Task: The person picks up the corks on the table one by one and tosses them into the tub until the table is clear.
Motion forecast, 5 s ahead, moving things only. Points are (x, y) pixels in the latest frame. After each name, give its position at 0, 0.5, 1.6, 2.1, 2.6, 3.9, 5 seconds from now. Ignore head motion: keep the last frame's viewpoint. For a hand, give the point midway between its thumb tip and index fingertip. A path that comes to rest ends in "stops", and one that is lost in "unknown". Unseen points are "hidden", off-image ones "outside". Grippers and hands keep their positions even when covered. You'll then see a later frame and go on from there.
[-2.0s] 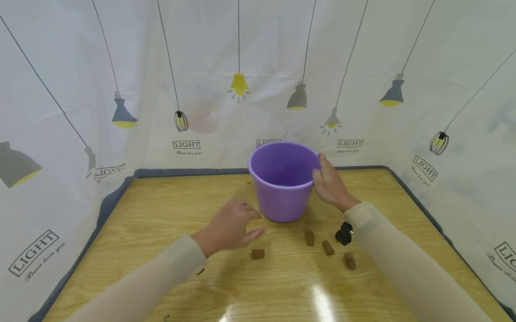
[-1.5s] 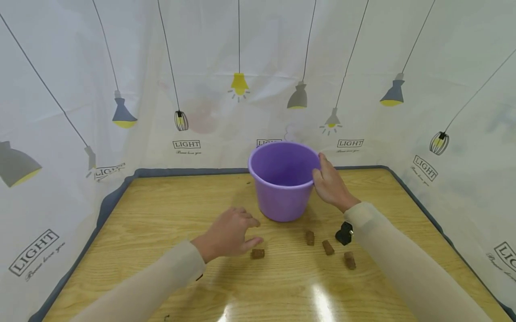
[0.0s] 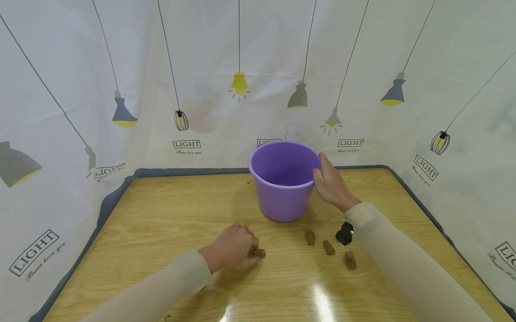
brown cork: (259, 253) (259, 254) (262, 234) (264, 227) (265, 220) (273, 196) (279, 176)
left hand: (256, 252) (254, 252) (260, 234) (263, 228) (266, 222) (273, 197) (275, 178)

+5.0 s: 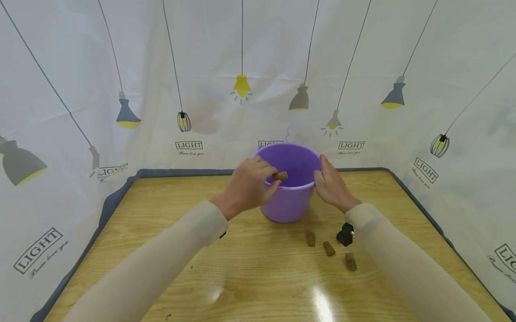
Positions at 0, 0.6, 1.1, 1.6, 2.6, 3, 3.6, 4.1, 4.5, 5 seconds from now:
left hand: (277, 179) (277, 172) (278, 169) (279, 170) (278, 166) (272, 165) (266, 158) (260, 153) (261, 155) (258, 157)

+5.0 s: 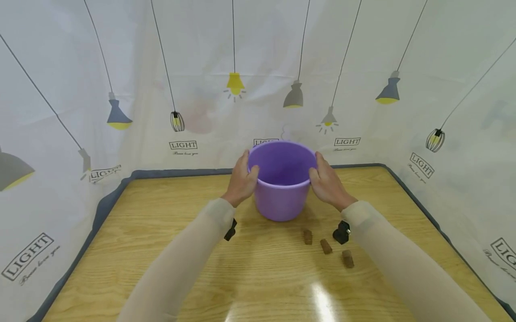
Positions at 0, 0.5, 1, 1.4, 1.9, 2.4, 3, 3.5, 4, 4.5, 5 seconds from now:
right hand: (312, 157) (311, 157) (309, 159) (315, 157) (321, 160) (326, 168) (327, 178) (325, 190) (328, 206) (333, 221) (333, 228)

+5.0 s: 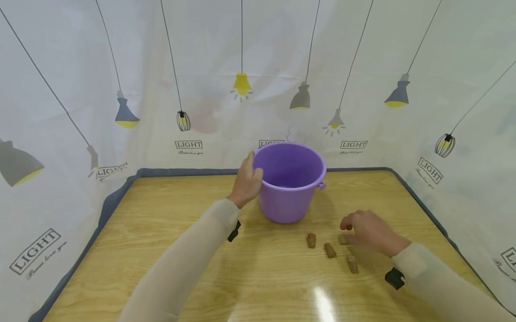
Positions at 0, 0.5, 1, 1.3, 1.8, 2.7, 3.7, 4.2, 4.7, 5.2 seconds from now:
light tan cork: (344, 239) (344, 239) (344, 239) (343, 238) (339, 226) (341, 200) (331, 175) (321, 166) (313, 163) (308, 165)
right hand: (338, 231) (337, 235) (339, 236) (337, 234) (334, 223) (336, 200) (329, 175) (319, 169) (310, 164) (305, 166)

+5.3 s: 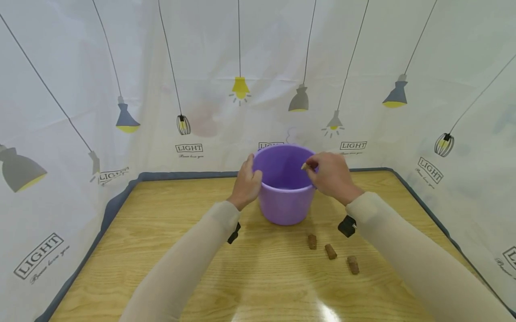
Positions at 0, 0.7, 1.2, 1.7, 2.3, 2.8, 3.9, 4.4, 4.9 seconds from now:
right hand: (303, 168) (306, 163) (311, 165) (315, 170) (316, 178) (311, 190) (309, 220) (310, 226) (310, 230)

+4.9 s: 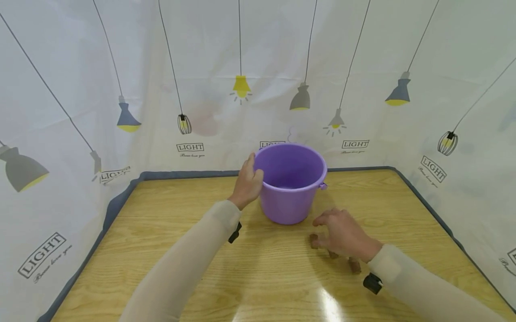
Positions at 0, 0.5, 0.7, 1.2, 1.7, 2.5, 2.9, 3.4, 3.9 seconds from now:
brown cork: (314, 241) (314, 241) (314, 241) (314, 240) (314, 239) (314, 229) (313, 222) (312, 214) (311, 202)
right hand: (311, 229) (312, 235) (313, 236) (314, 240) (313, 237) (310, 229) (309, 224) (309, 216) (310, 204)

